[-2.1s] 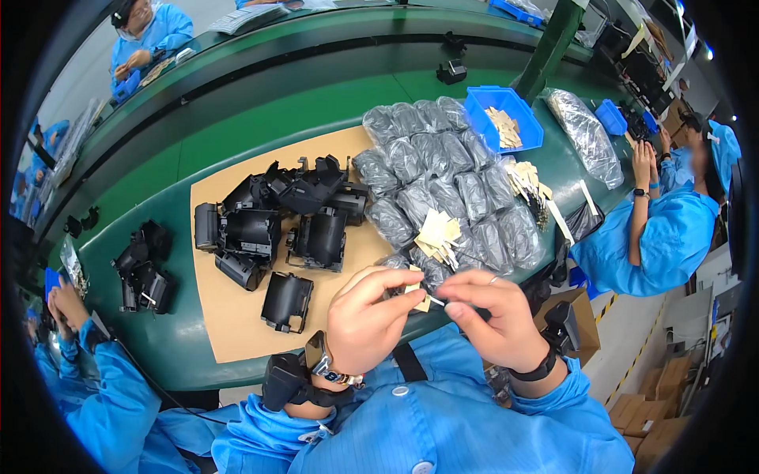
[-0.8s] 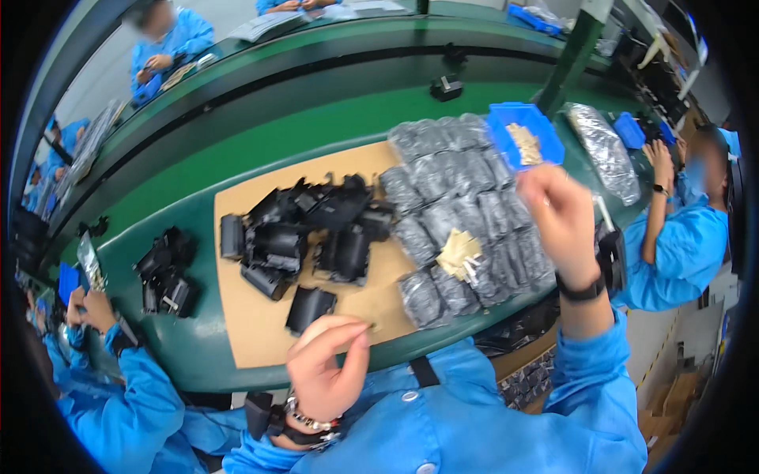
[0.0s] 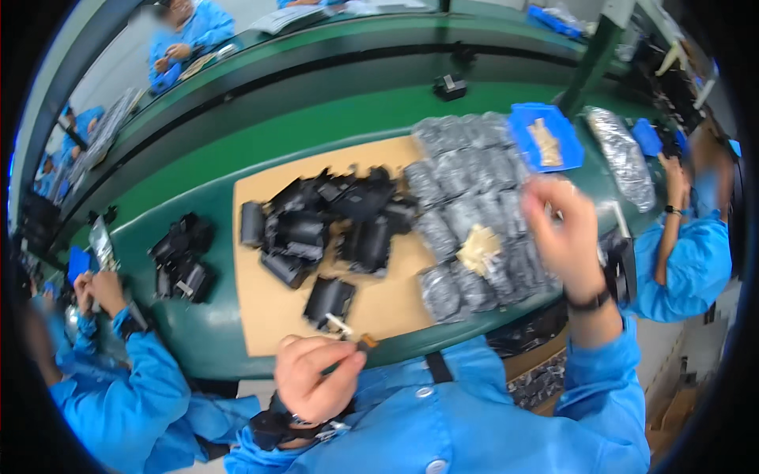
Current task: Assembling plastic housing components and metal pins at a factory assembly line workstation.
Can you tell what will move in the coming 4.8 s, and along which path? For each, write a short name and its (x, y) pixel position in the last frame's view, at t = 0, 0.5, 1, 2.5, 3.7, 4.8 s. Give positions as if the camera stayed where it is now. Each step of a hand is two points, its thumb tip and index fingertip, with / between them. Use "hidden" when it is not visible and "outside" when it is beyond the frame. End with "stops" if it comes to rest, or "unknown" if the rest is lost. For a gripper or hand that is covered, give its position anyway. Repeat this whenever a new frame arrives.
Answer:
black plastic housing: (330, 302) (330, 302) (354, 327) (363, 327) (365, 326) (376, 319)
black flexible circuit strip: (355, 338) (392, 338) (379, 349) (376, 351) hidden (388, 341)
left hand: (351, 353)/(361, 357) (358, 346)/(357, 332) (325, 348)/(307, 320) (356, 359)/(332, 311) (365, 354)/(317, 297) (379, 345)/(380, 323)
right hand: (528, 211)/(531, 195) (398, 354)/(397, 351) (382, 358)/(377, 353) (374, 355)/(377, 361) (389, 351)/(400, 310) (463, 349)/(476, 341)

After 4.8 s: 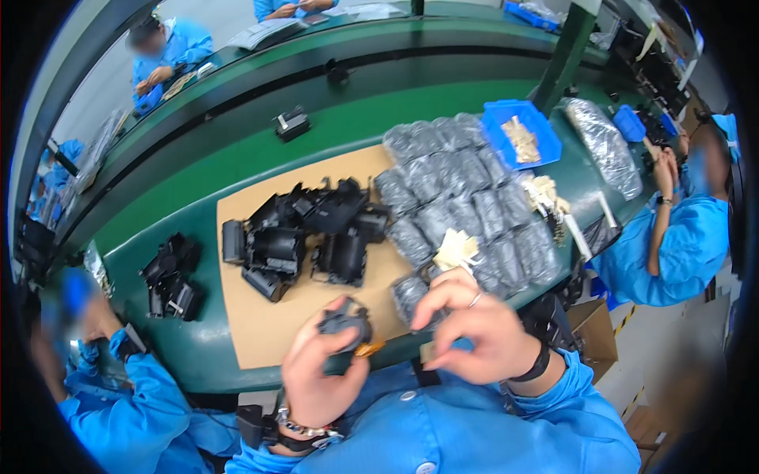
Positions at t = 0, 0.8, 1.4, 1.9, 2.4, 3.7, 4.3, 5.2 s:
black plastic housing: (345, 328) (345, 339) (337, 361) (202, 321) (171, 307) (167, 313) stops
black flexible circuit strip: hidden hidden hidden hidden (444, 319) (415, 310) (362, 307) (421, 321)
left hand: (358, 352)/(355, 332) (336, 363)/(316, 352) (335, 379)/(321, 364) (214, 350)/(206, 348) (176, 322)/(165, 317) (410, 320)/(410, 301) (344, 323)/(348, 313) (383, 311)/(381, 290)
right hand: (435, 353)/(447, 345) (358, 364)/(354, 307) (339, 372)/(335, 344) (375, 371)/(375, 306) (455, 327)/(456, 301) (418, 311)/(416, 295) (545, 145)/(547, 136) (424, 337)/(418, 331)

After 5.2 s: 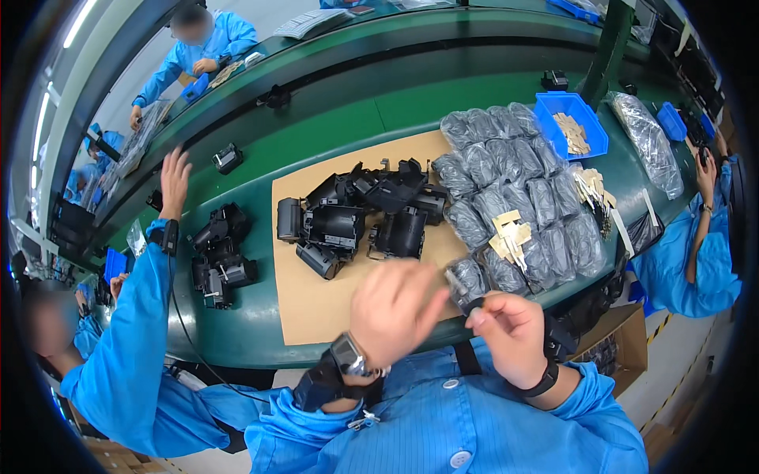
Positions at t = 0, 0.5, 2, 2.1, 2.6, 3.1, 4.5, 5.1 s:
black plastic housing: (398, 233) (394, 236) (405, 298) (406, 298) (408, 303) (412, 306) (423, 308) (405, 299)
black flexible circuit strip: (472, 305) (481, 300) (418, 316) (419, 318) (427, 320) (429, 318) hidden (410, 315)
left hand: (436, 293)/(436, 270) (397, 236)/(392, 230) (407, 335)/(379, 283) (406, 336)/(378, 284) (407, 337)/(379, 284) (413, 337)/(385, 284) (402, 332)/(368, 268) (415, 333)/(385, 288)
right hand: (473, 321)/(468, 314) (487, 312)/(484, 307) (420, 332)/(422, 335) (420, 332)/(422, 335) (434, 327)/(441, 320) (438, 320)/(443, 317) (440, 320)/(457, 297) (434, 328)/(434, 311)

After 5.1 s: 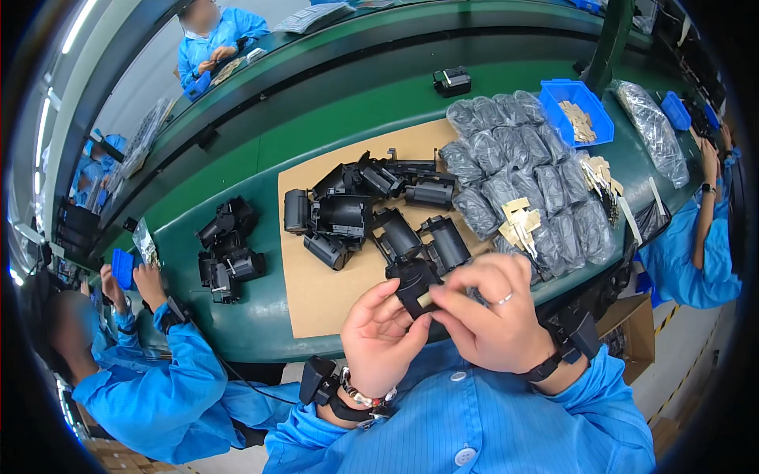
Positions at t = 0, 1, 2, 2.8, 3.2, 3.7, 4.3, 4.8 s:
black plastic housing: (415, 288) (403, 302) (453, 301) (197, 242) (224, 220) hidden hidden hidden
left hand: (425, 322)/(394, 277) (403, 317)/(398, 289) (431, 331)/(421, 291) (205, 268)/(191, 264) (192, 267)/(189, 264) (299, 304)/(296, 296) (468, 292)/(473, 284) (471, 260)/(473, 242)
right hand: (445, 316)/(445, 299) (608, 120)/(605, 114) (446, 318)/(448, 284) (563, 260)/(575, 207) (562, 240)/(564, 212) (530, 226)/(534, 202) (524, 209)/(526, 200) (527, 191)/(529, 188)

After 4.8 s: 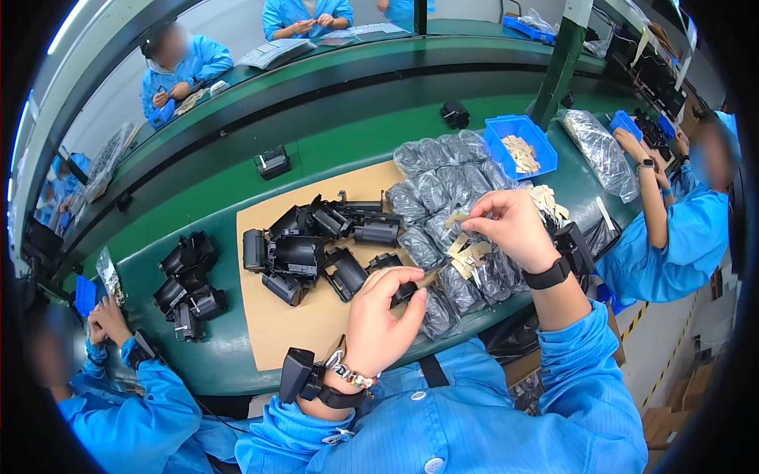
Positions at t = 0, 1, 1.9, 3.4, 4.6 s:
black plastic housing: (345, 274) (345, 274) (348, 272) (366, 313) (372, 321)
black flexible circuit strip: (414, 287) (361, 314) (420, 311) (377, 339) (387, 340)
left hand: (417, 293)/(418, 276) (355, 335)/(358, 332) (352, 304)/(348, 291) (370, 352)/(339, 299) (372, 355)/(347, 304)
right hand: (469, 226)/(471, 223) (532, 159)/(532, 145) (426, 321)/(423, 316) (385, 354)/(380, 350) (392, 343)/(397, 343)

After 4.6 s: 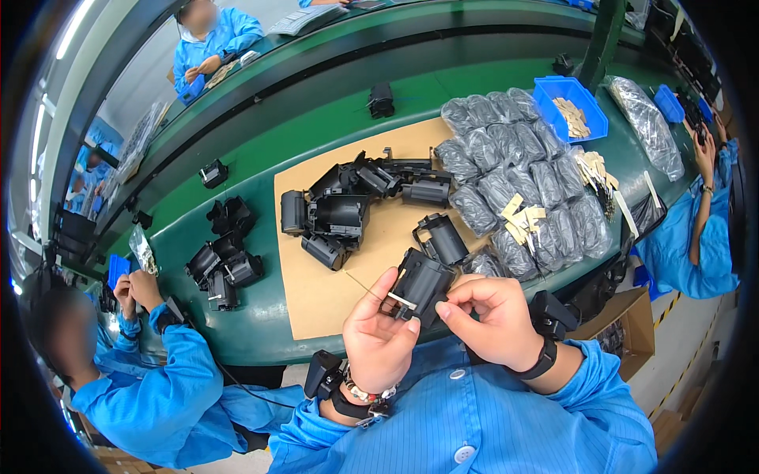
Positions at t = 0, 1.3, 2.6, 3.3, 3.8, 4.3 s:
left hand: (416, 324)/(392, 268) (416, 321)/(376, 264) (406, 319)/(392, 292) (408, 314)/(384, 270) (443, 323)/(415, 268) (444, 322)/(422, 273)
right hand: (440, 312)/(445, 311) (464, 292)/(469, 280) (435, 315)/(445, 280) (456, 323)/(459, 297) (452, 308)/(448, 297) (461, 312)/(462, 309)

